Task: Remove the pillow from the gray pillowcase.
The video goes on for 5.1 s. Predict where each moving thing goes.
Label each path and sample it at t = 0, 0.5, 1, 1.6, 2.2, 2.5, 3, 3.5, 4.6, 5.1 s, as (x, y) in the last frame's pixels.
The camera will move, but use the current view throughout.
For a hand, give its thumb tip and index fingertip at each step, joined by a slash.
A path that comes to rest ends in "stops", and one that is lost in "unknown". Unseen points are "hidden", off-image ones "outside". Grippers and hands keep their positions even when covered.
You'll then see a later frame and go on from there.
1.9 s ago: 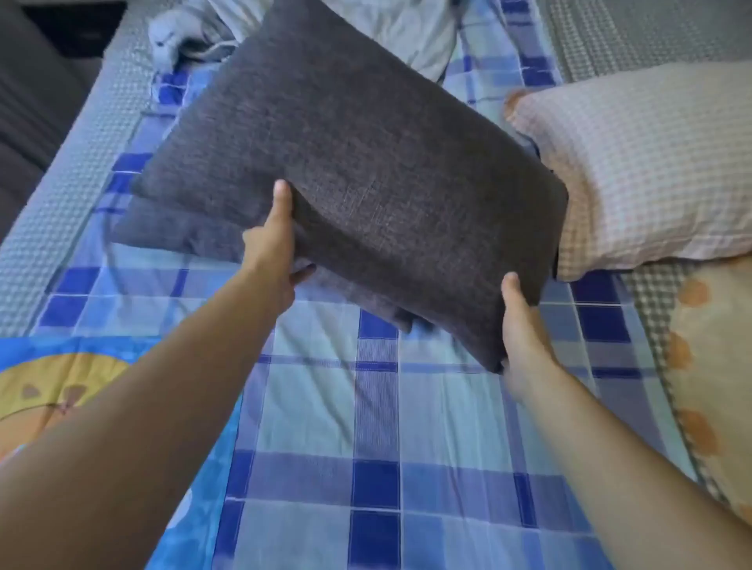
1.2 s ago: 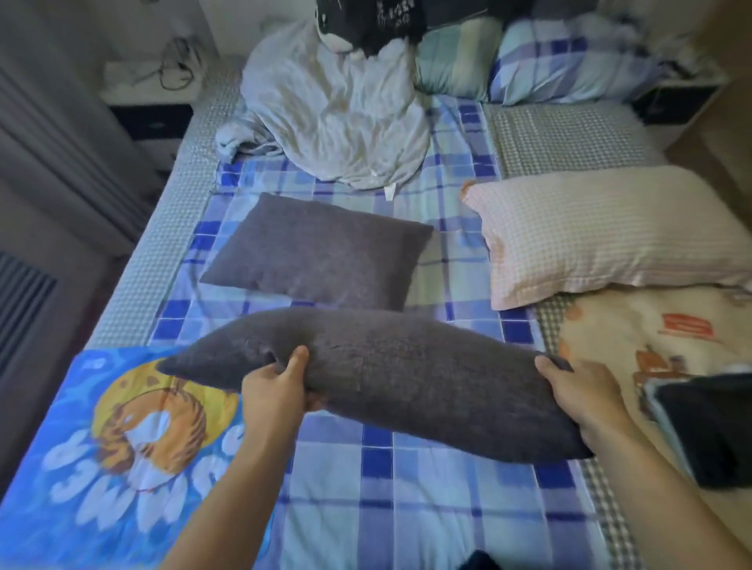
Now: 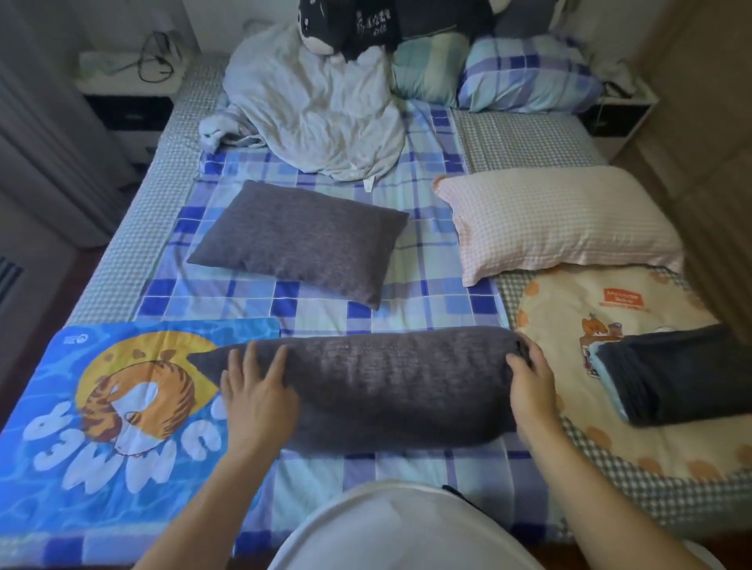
gray zippered pillowcase: (382, 390) (373, 392) (373, 408) (374, 395) (369, 352) (357, 392) (329, 414) (319, 442) (401, 424) (403, 414)
white pillow with red piping: hidden hidden hidden hidden hidden hidden hidden hidden (463, 394) (421, 377)
left hand: (286, 390)/(276, 348) (366, 393)/(342, 346) (301, 409)/(310, 400) (320, 440)/(303, 414) (304, 393)/(310, 367) (314, 355)/(323, 348) (473, 388)/(484, 358) (483, 372)/(485, 364) (366, 419)/(362, 435) (344, 389)/(343, 386)
right hand: (507, 353)/(511, 332) (513, 327)/(509, 326) (531, 355)/(522, 361) (485, 413)/(506, 427) (469, 284)/(467, 305) (488, 321)/(486, 333) (507, 371)/(500, 363) (498, 369)/(494, 366) (570, 349)/(565, 347) (416, 384)/(423, 387)

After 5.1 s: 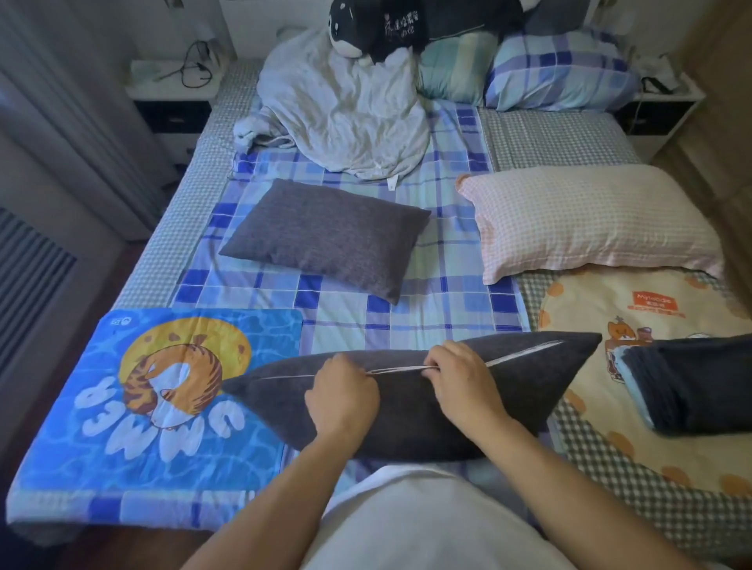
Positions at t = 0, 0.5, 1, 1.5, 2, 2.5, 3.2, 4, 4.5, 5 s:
gray zippered pillowcase: (411, 400) (395, 389) (396, 420) (409, 393) (409, 393) (445, 416) (420, 399) (346, 390) (347, 380) (331, 350)
white pillow with red piping: (430, 364) (393, 347) (402, 354) (384, 343) (407, 309) (422, 334) (424, 296) (479, 407) (488, 396) (463, 392)
left hand: (355, 372)/(354, 370) (271, 358)/(261, 373) (282, 362)/(278, 344) (292, 400)/(308, 369) (265, 367)/(274, 370) (349, 306)/(335, 305) (261, 301)/(274, 298) (294, 345)/(317, 359) (295, 344)/(302, 350) (309, 361)/(314, 346)
right hand: (425, 372)/(432, 374) (426, 362)/(426, 363) (415, 400)/(416, 410) (312, 388)/(318, 346) (470, 250)/(455, 255) (454, 278)/(448, 274) (531, 222)/(522, 215) (408, 396)/(417, 357) (437, 388)/(426, 359) (454, 349)/(437, 346)

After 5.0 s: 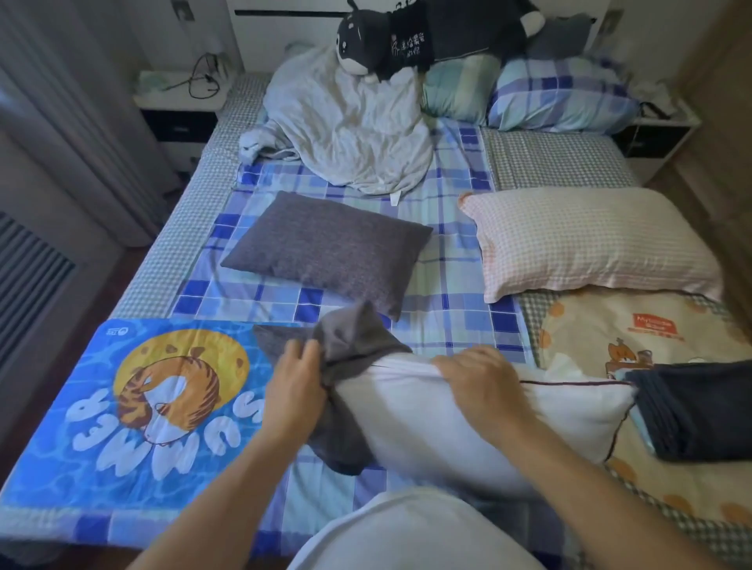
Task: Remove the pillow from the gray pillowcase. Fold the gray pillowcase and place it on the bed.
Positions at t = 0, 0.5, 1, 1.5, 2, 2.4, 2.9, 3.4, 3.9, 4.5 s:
gray zippered pillowcase: (335, 370) (272, 378) (269, 374) (234, 332) (334, 278) (371, 311) (414, 342) (380, 373) (386, 349) (429, 368)
white pillow with red piping: (470, 421) (449, 386) (457, 378) (467, 397) (490, 411) stops
left hand: (312, 382)/(317, 366) (216, 352)/(219, 341) (213, 346)/(215, 341) (193, 303)/(197, 276) (251, 228)/(276, 220) (264, 279)/(289, 274) (381, 299)/(387, 286) (360, 298)/(360, 287) (344, 286)/(369, 231) (404, 280)/(420, 278)
right hand: (460, 374)/(442, 370) (478, 347)/(471, 319) (463, 337)/(472, 340) (467, 361)/(471, 340) (379, 181)/(350, 171) (401, 246)/(393, 243) (469, 297)/(453, 274) (398, 339)/(381, 308) (433, 254)/(420, 229) (434, 234)/(436, 279)

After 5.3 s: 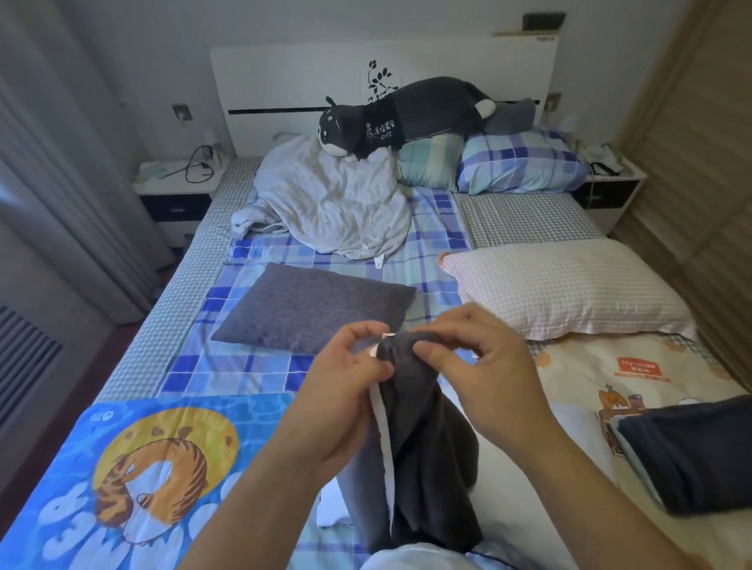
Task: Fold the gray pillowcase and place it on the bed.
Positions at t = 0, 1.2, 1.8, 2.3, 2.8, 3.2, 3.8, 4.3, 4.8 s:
gray zippered pillowcase: (414, 447) (397, 423) (358, 457) (370, 415) (406, 425) (371, 437) (406, 388) (398, 424) (368, 371)
left hand: (396, 374)/(390, 336) (336, 408)/(359, 412) (290, 510)/(280, 486) (235, 498)/(245, 490) (299, 453)/(302, 425) (248, 480)/(251, 450) (296, 324)/(319, 326) (290, 377)/(317, 368) (248, 293)/(288, 285)
right hand: (416, 345)/(413, 330) (403, 419)/(395, 375) (379, 459)/(370, 457) (488, 354)/(481, 348) (467, 412)/(454, 408) (392, 385)/(386, 391) (477, 323)/(473, 323) (365, 412)/(361, 388) (398, 360)/(394, 359)

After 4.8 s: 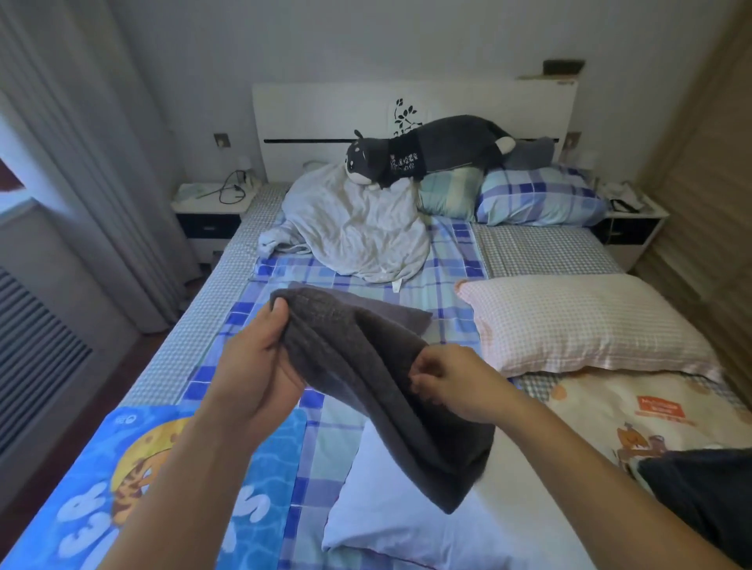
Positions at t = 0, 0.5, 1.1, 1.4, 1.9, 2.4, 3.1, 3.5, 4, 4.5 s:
gray zippered pillowcase: (388, 382) (385, 394) (393, 336) (385, 322) (397, 292) (420, 383) (443, 389) (494, 326) (476, 311) (479, 284)
left hand: (286, 302)/(320, 297) (320, 277)/(355, 282) (304, 209)/(307, 223) (318, 141)/(318, 156) (290, 156)/(283, 157) (381, 325)/(398, 326) (415, 329)/(415, 319) (467, 313)/(490, 234) (388, 227)/(370, 241) (359, 297)/(317, 266)
right hand: (415, 375)/(412, 373) (379, 349)/(370, 319) (415, 234)/(426, 240) (476, 293)/(480, 293) (502, 191)/(491, 165) (423, 264)/(414, 250) (490, 284)/(487, 285) (595, 44)/(566, 80) (637, 72)/(611, 96) (607, 182)/(590, 211)

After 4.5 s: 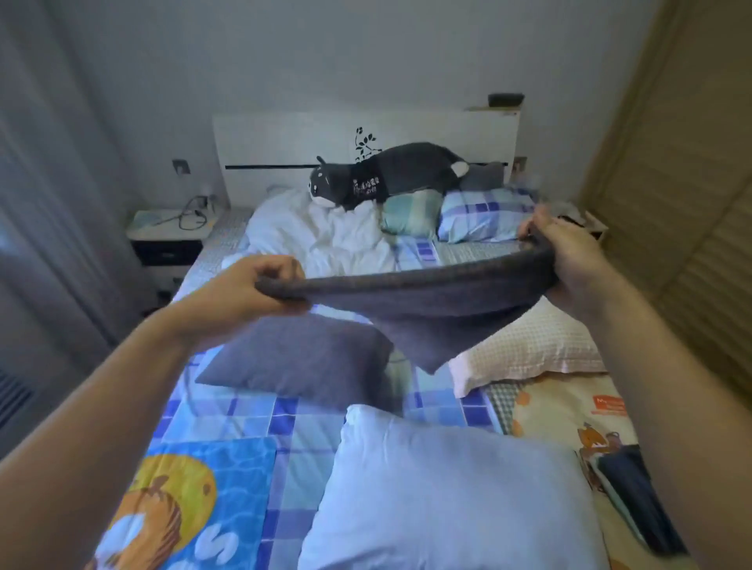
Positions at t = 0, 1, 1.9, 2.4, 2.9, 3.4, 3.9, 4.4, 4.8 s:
gray zippered pillowcase: (429, 306) (491, 392) (400, 457) (417, 459) (419, 460) (409, 458) (382, 480) (407, 536) (434, 516)
left hand: (316, 324)/(273, 297) (339, 431)/(347, 433) (352, 423)/(350, 399) (370, 414)/(380, 404) (362, 428)/(376, 414) (366, 444)/(367, 435) (247, 468)/(247, 440) (382, 506)/(395, 489) (379, 519)/(391, 495)
right hand: (533, 210)/(521, 235) (561, 293)/(536, 296) (403, 415)/(401, 397) (397, 421)/(396, 418) (391, 440)/(388, 420) (414, 419)/(415, 429) (464, 411)/(465, 423) (416, 478)/(419, 491) (515, 419)/(510, 423)

